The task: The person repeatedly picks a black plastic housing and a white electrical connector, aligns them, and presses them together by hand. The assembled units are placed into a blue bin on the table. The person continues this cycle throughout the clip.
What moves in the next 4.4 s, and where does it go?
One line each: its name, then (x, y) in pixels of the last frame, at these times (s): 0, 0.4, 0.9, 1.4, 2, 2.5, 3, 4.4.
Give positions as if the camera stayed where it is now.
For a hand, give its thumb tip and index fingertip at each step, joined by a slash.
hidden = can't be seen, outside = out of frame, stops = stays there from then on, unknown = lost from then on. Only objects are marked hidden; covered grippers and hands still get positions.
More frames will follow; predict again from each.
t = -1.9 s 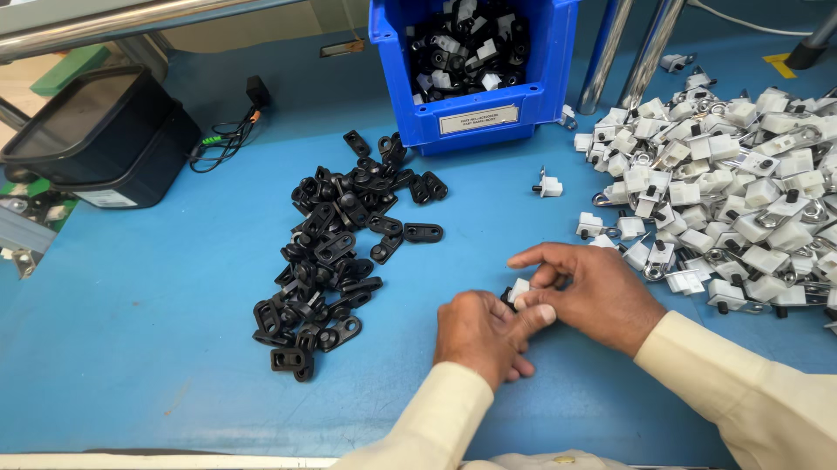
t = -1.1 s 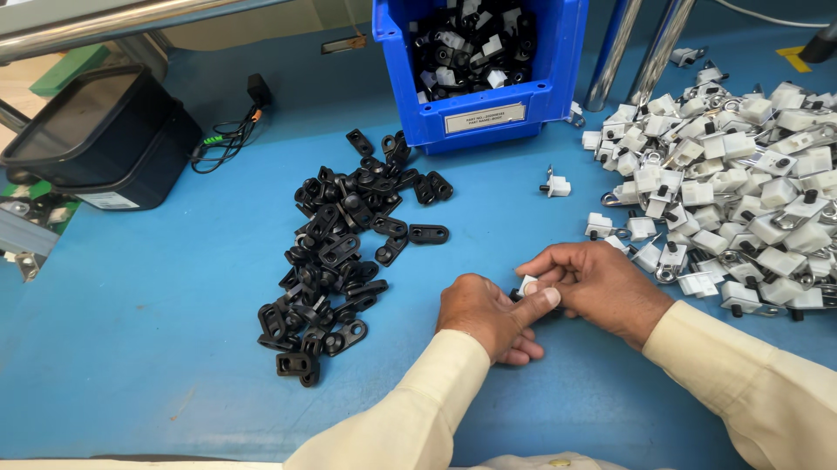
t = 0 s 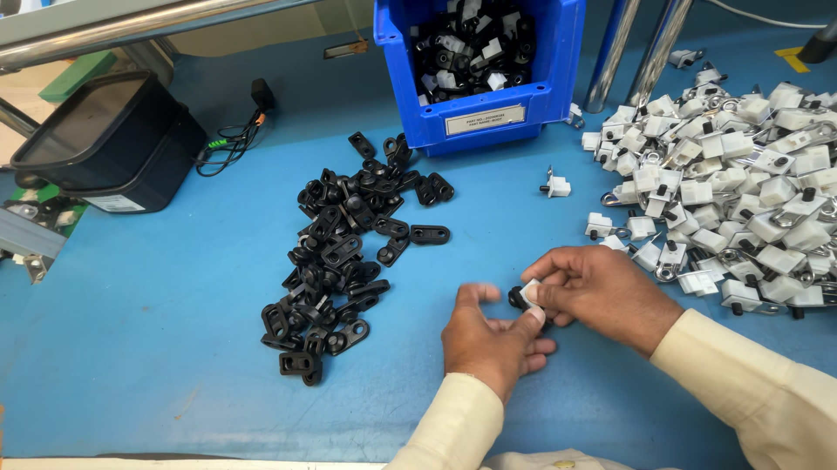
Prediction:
white electrical connector: (531, 294) (529, 298) (510, 311) (522, 311) (516, 301) (527, 303) (543, 311) (530, 314)
black plastic housing: (521, 300) (520, 302) (511, 313) (523, 312) (519, 307) (525, 305) (533, 310) (537, 322)
left hand: (536, 311)/(504, 301) (543, 321)/(530, 295) (518, 327)/(489, 293) (528, 327)/(512, 297) (524, 319)/(511, 286) (531, 322)/(512, 286) (542, 334)/(529, 338) (541, 326)/(514, 306)
right hand: (530, 292)/(527, 289) (528, 286)/(535, 285) (529, 281)/(532, 316) (535, 292)/(534, 314) (532, 298)/(534, 325) (550, 284)/(535, 322) (546, 295)/(547, 302) (538, 292)/(552, 332)

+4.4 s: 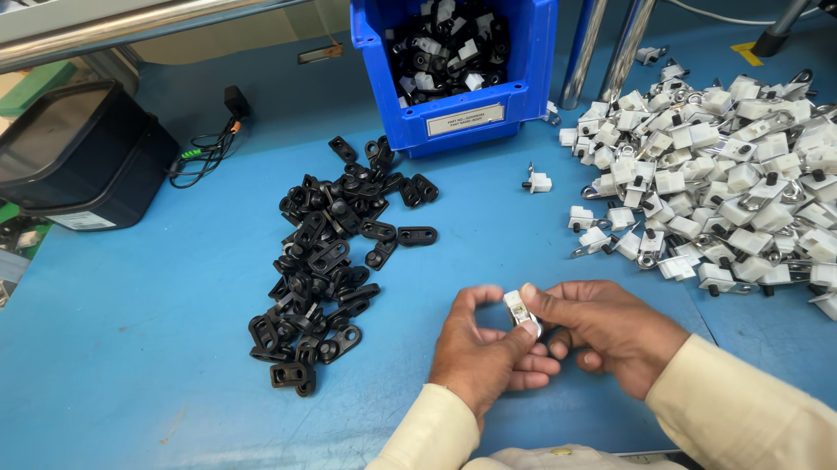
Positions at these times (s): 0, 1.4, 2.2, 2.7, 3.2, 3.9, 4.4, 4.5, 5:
white electrical connector: (519, 309) (504, 296) (507, 303) (513, 310) (523, 318) (530, 303) (523, 296) (524, 294) (530, 287)
black plastic housing: (526, 317) (507, 293) (512, 313) (513, 313) (528, 310) (530, 297) (521, 292) (525, 289) (528, 286)
left hand: (530, 321)/(502, 303) (517, 302)/(494, 288) (524, 301)/(511, 300) (528, 303)/(515, 301) (538, 320)/(518, 316) (541, 304)/(522, 305) (537, 291)/(518, 297) (538, 291)/(519, 297) (531, 288)/(519, 299)
right hand: (526, 288)/(541, 326) (534, 294)/(525, 307) (529, 292)/(536, 316) (537, 301)/(532, 308) (546, 282)/(544, 299) (553, 272)/(548, 295) (544, 271)/(542, 295) (551, 270)/(540, 292) (547, 299)/(532, 275)

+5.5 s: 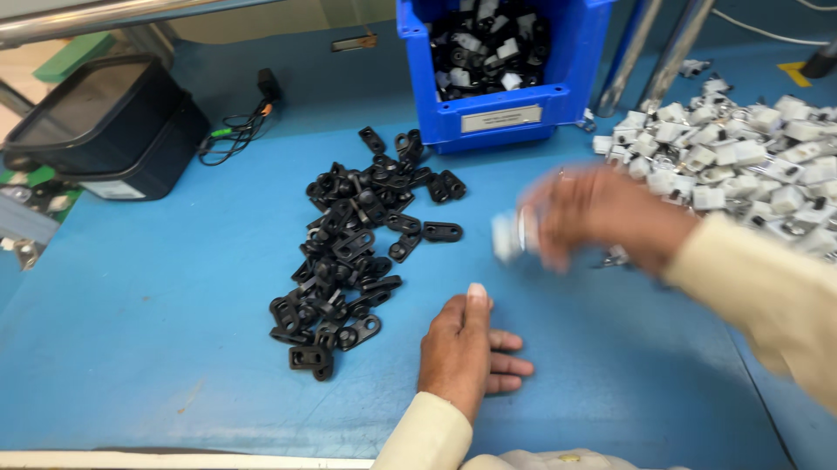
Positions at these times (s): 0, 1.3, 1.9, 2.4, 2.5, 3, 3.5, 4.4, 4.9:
white electrical connector: (507, 236) (541, 56) stops
white electrical connector: hidden (518, 299) (522, 283) (564, 282) (570, 275) (566, 296) (564, 310) (556, 309) (554, 299)
black plastic housing: hidden (448, 200) (478, 271) (533, 315) (545, 315) (567, 328) (561, 329) (561, 329) (560, 319)
left hand: (479, 289)/(493, 308) (453, 214)/(437, 196) (469, 266)/(462, 261) (517, 298)/(506, 303) (529, 299)/(516, 302) (551, 314)/(531, 316) (535, 310)/(538, 323) (540, 305)/(529, 309) (574, 318)/(538, 330)
right hand: (543, 218)/(525, 204) (510, 320)/(487, 282) (519, 291)/(517, 265) (560, 292)/(560, 264) (569, 289)/(573, 262) (567, 308)/(571, 279) (563, 324)/(570, 294) (551, 324)/(550, 293) (555, 299)/(547, 290)

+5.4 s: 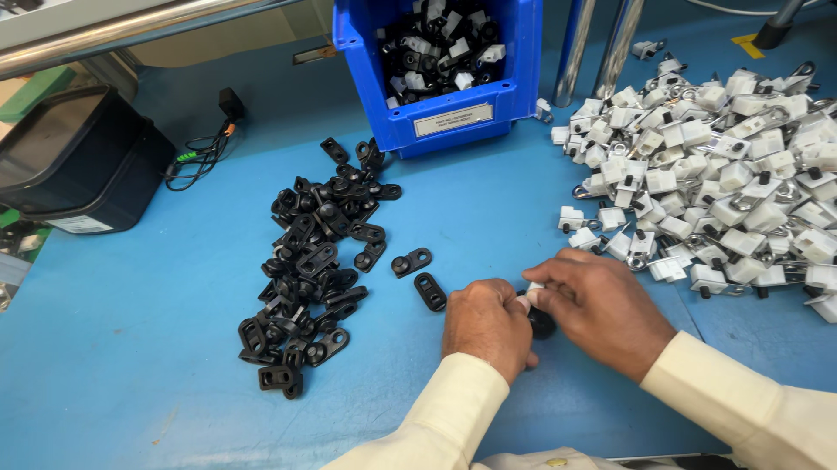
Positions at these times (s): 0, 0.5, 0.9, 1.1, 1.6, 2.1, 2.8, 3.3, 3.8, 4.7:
white electrical connector: (535, 292) (533, 298) (535, 303) (529, 296) (524, 300) (505, 308) (520, 306) (513, 308) (517, 307) (513, 295)
black plastic housing: (538, 319) (529, 311) (530, 307) (522, 301) (532, 311) (505, 310) (523, 306) (514, 309) (517, 306) (514, 294)
left hand: (526, 298)/(525, 324) (540, 307)/(531, 332) (543, 314)/(538, 334) (538, 314)/(527, 328) (539, 314)/(523, 289) (522, 318)/(510, 298) (527, 319)/(515, 291) (524, 321)/(505, 293) (531, 319)/(507, 297) (529, 310)/(502, 290)
right hand: (535, 297)/(530, 277) (531, 296)/(531, 294) (532, 290)/(540, 298) (526, 280)/(535, 293) (530, 281)/(550, 318) (535, 311)/(527, 311) (538, 299)/(539, 323) (535, 312)/(533, 335) (539, 308)/(539, 333) (543, 300)/(539, 318)

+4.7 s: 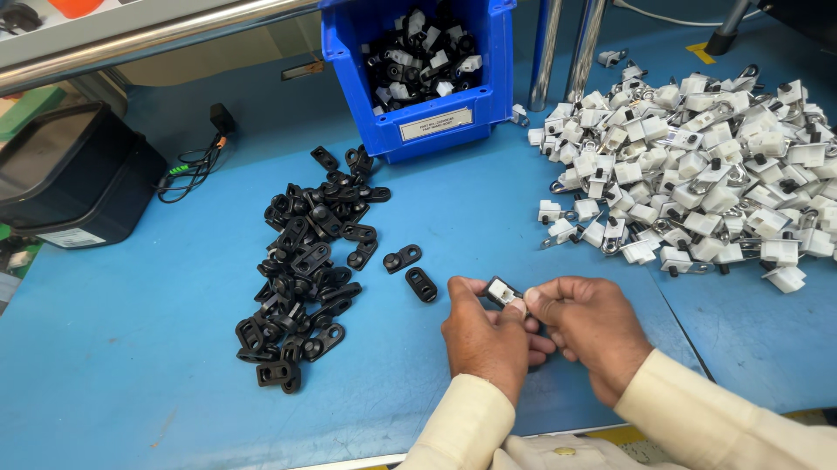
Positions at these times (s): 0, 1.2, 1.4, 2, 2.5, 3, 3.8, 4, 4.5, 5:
white electrical connector: (502, 292) (530, 282) (523, 287) (520, 295) (527, 302) (527, 309) (541, 305) (551, 302) hidden hidden
black plastic housing: (502, 291) (530, 280) (523, 287) (517, 295) (522, 305) (531, 313) (541, 309) (550, 303) hidden hidden
black plastic housing: (421, 285) (421, 285) (421, 285) (421, 285) (421, 285) (421, 285) (421, 285) (421, 285) (441, 284) (460, 283)
left hand: (518, 305)/(491, 287) (527, 288)/(531, 299) (527, 294)/(521, 299) (525, 300)/(521, 304) (535, 310)/(529, 321) (523, 301)/(530, 324) (538, 302)/(539, 326) (539, 295)/(544, 316) (434, 294)/(443, 253) (469, 298)/(454, 258)
right hand: (530, 295)/(528, 314) (542, 279)/(540, 300) (546, 284)/(534, 302) (539, 277)/(533, 297) (539, 274)/(539, 294) (538, 320)/(524, 289) (550, 283)/(538, 294) (551, 302)/(542, 302) (518, 87)/(519, 64) (613, 234)/(610, 224)

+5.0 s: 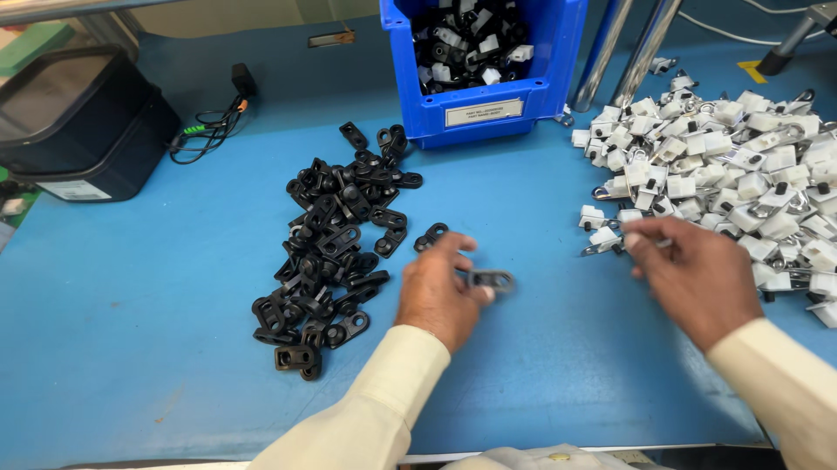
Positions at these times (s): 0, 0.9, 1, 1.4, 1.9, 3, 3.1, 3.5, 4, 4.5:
black plastic housing: (489, 281) (522, 315) (522, 312) (530, 321) (530, 318) (552, 318) (552, 318) (550, 314) (559, 314) (538, 300)
white electrical connector: (603, 239) (562, 270) (553, 286) (551, 283) (584, 270) (551, 296) (547, 298) (544, 301) (542, 308) (530, 291)
left hand: (483, 295)/(472, 253) (499, 307)/(506, 291) (499, 307)/(501, 285) (510, 303)/(495, 296) (515, 306)/(502, 302) (528, 309)/(511, 308) (525, 308)/(513, 305) (517, 303)/(516, 306) (522, 315)/(511, 302) (561, 313)/(520, 330)
right hand: (635, 245)/(631, 235) (580, 273)/(582, 265) (587, 268)/(584, 246) (536, 292)/(542, 275) (579, 283)/(578, 253) (551, 311)/(554, 283) (547, 313)/(553, 277) (545, 316)/(547, 285) (544, 321)/(535, 294) (543, 300)/(533, 278)

